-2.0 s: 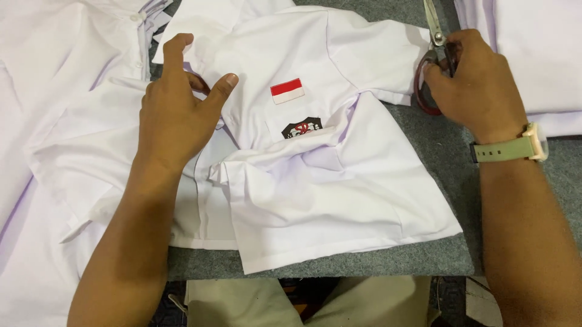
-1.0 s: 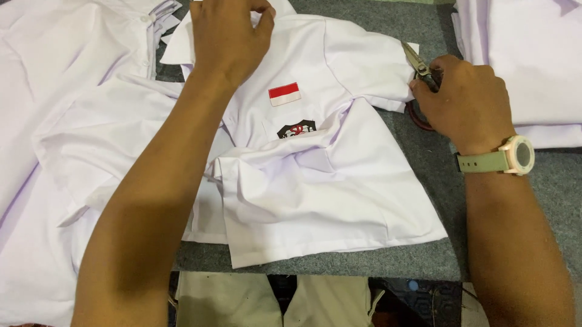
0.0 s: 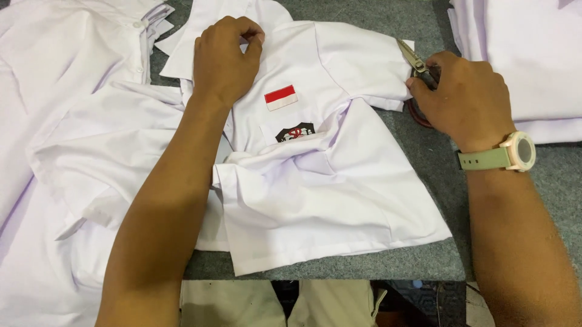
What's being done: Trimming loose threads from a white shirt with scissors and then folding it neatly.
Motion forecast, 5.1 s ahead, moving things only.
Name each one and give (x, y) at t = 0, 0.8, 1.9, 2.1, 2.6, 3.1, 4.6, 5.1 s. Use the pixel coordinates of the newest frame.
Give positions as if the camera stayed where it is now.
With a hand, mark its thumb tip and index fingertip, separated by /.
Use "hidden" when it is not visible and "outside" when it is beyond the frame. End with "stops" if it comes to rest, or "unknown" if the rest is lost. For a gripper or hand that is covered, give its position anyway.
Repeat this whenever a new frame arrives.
red-handled scissors: (426, 77) (425, 74) (426, 75) (425, 75) (424, 75) (425, 74) (427, 65) (439, 83)
left hand: (254, 40)/(262, 43) (221, 3)/(232, 3) (360, 282)/(378, 265) (273, 116)/(295, 114) (236, 106)/(251, 111) (317, 182)/(333, 193) (213, 27)/outside (257, 37)/(265, 3)
right hand: (411, 83)/(430, 65) (414, 82)/(431, 64) (413, 83)/(430, 67) (413, 83)/(430, 65) (412, 82)/(429, 71) (413, 82)/(432, 64) (415, 83)/(443, 66) (340, 85)/(338, 49)

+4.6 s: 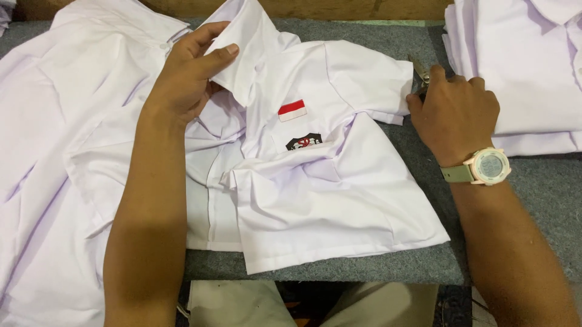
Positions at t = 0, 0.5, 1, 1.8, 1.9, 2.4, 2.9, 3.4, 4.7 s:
white shirt with flag patch and badge: (291, 163) (291, 165) (278, 161) (279, 150) (276, 154) (280, 137) (290, 141) (294, 153) (288, 158)
red-handled scissors: (424, 84) (438, 95) stops
left hand: (236, 49)/(237, 26) (274, 58)/(282, 29) (244, 14)/(288, 13) (275, 79)/(268, 27) (252, 65)/(251, 27) outside (184, 88)/(158, 61) (309, 189)/(310, 132) (248, 55)/(265, 45)
right hand: (413, 99)/(439, 84) (346, 100)/(346, 68) (262, 98)/(268, 52) (307, 13)/outside (328, 101)/(255, 68) (380, 63)/(377, 71) (455, 83)/(468, 97) (295, 196)/(290, 143) (334, 86)/(332, 60)

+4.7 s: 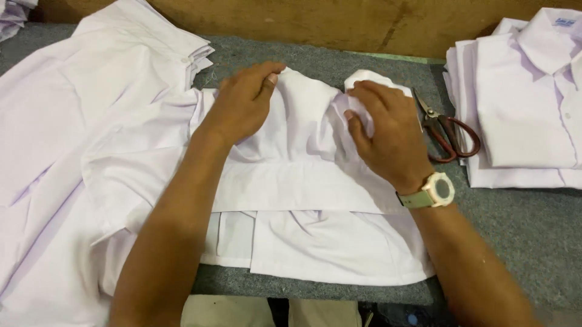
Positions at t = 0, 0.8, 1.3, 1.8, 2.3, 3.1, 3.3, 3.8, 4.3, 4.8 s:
left hand: (271, 77)/(285, 69) (261, 61)/(268, 72) (273, 92)/(269, 118) (258, 78)/(258, 113) (254, 74)/(257, 108) (263, 82)/(261, 111) (259, 82)/(261, 112) (256, 83)/(259, 111) stops
right hand: (351, 113)/(351, 89) (361, 117)/(360, 99) (362, 118)/(357, 99) (360, 119)/(355, 101) (359, 120)/(355, 101) (360, 120)/(356, 100) (362, 120)/(358, 99) stops

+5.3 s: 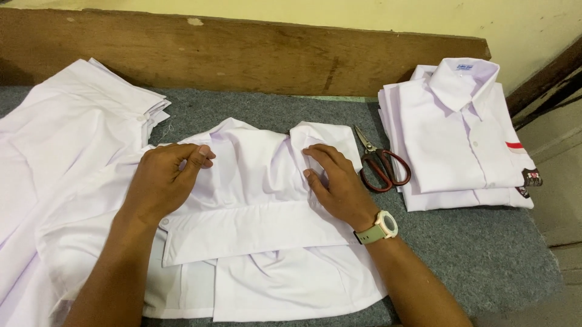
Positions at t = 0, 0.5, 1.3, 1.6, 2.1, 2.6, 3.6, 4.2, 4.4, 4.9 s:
left hand: (204, 144)/(209, 166) (209, 149)/(212, 168) (241, 178)/(241, 200) (263, 214)/(256, 233) (279, 213)/(269, 225) (204, 154)/(211, 150) (238, 201)/(248, 204) (213, 202)/(218, 183) (216, 200)/(223, 190) (239, 220)/(249, 204)
right hand: (308, 170)/(303, 151) (307, 172)/(303, 154) (297, 201)/(292, 184) (224, 270)/(218, 235) (213, 287)/(210, 281) (257, 254)/(249, 245) (287, 240)/(276, 214) (284, 240)/(275, 213) (283, 239)/(274, 212) (299, 194)/(291, 188)

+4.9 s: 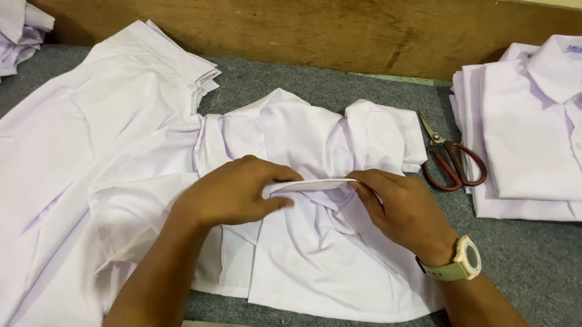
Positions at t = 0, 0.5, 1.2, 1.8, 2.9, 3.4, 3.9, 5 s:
white shirt with flag patch and badge: (300, 202) (298, 201) (301, 187) (303, 188) (304, 195) (304, 196) (300, 195) (304, 187)
left hand: (288, 204)/(299, 189) (247, 141)/(250, 142) (236, 116)/(203, 55) (227, 109)/(181, 47) (282, 172)/(259, 144) (324, 192)/(319, 152) (270, 174)/(257, 135) (214, 113)/(222, 103)
right hand: (354, 184)/(346, 177) (405, 170)/(402, 171) (421, 138)/(422, 122) (422, 137)/(426, 125) (381, 158)/(393, 143) (320, 190)/(326, 155) (362, 162)/(376, 142) (430, 132)/(434, 115)

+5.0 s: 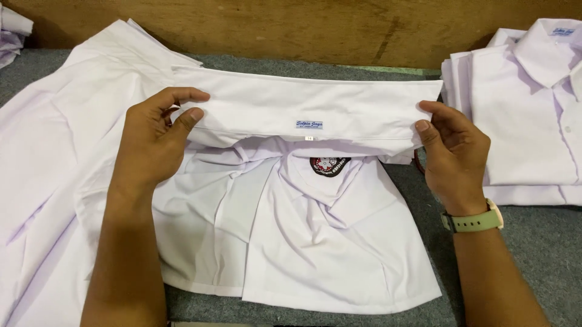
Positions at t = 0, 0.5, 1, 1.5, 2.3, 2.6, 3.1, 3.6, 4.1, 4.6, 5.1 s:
left hand: (199, 111)/(206, 100) (205, 113)/(203, 93) (195, 99)/(193, 89) (200, 101)/(187, 95) (156, 86)/(165, 94) (225, 273)/(227, 294) (199, 108)/(206, 93) (207, 109)/(206, 104) (177, 91)/(169, 87) (200, 110)/(195, 104) (289, 165)/(282, 122)
right hand: (419, 121)/(423, 104) (410, 127)/(415, 112) (416, 124)/(420, 118) (404, 155)/(397, 161) (366, 167)/(371, 165) (372, 160)/(372, 154) (376, 157)/(378, 150) (392, 139)/(394, 135) (389, 152)/(391, 128) (422, 124)/(424, 120) (410, 147)/(417, 144)

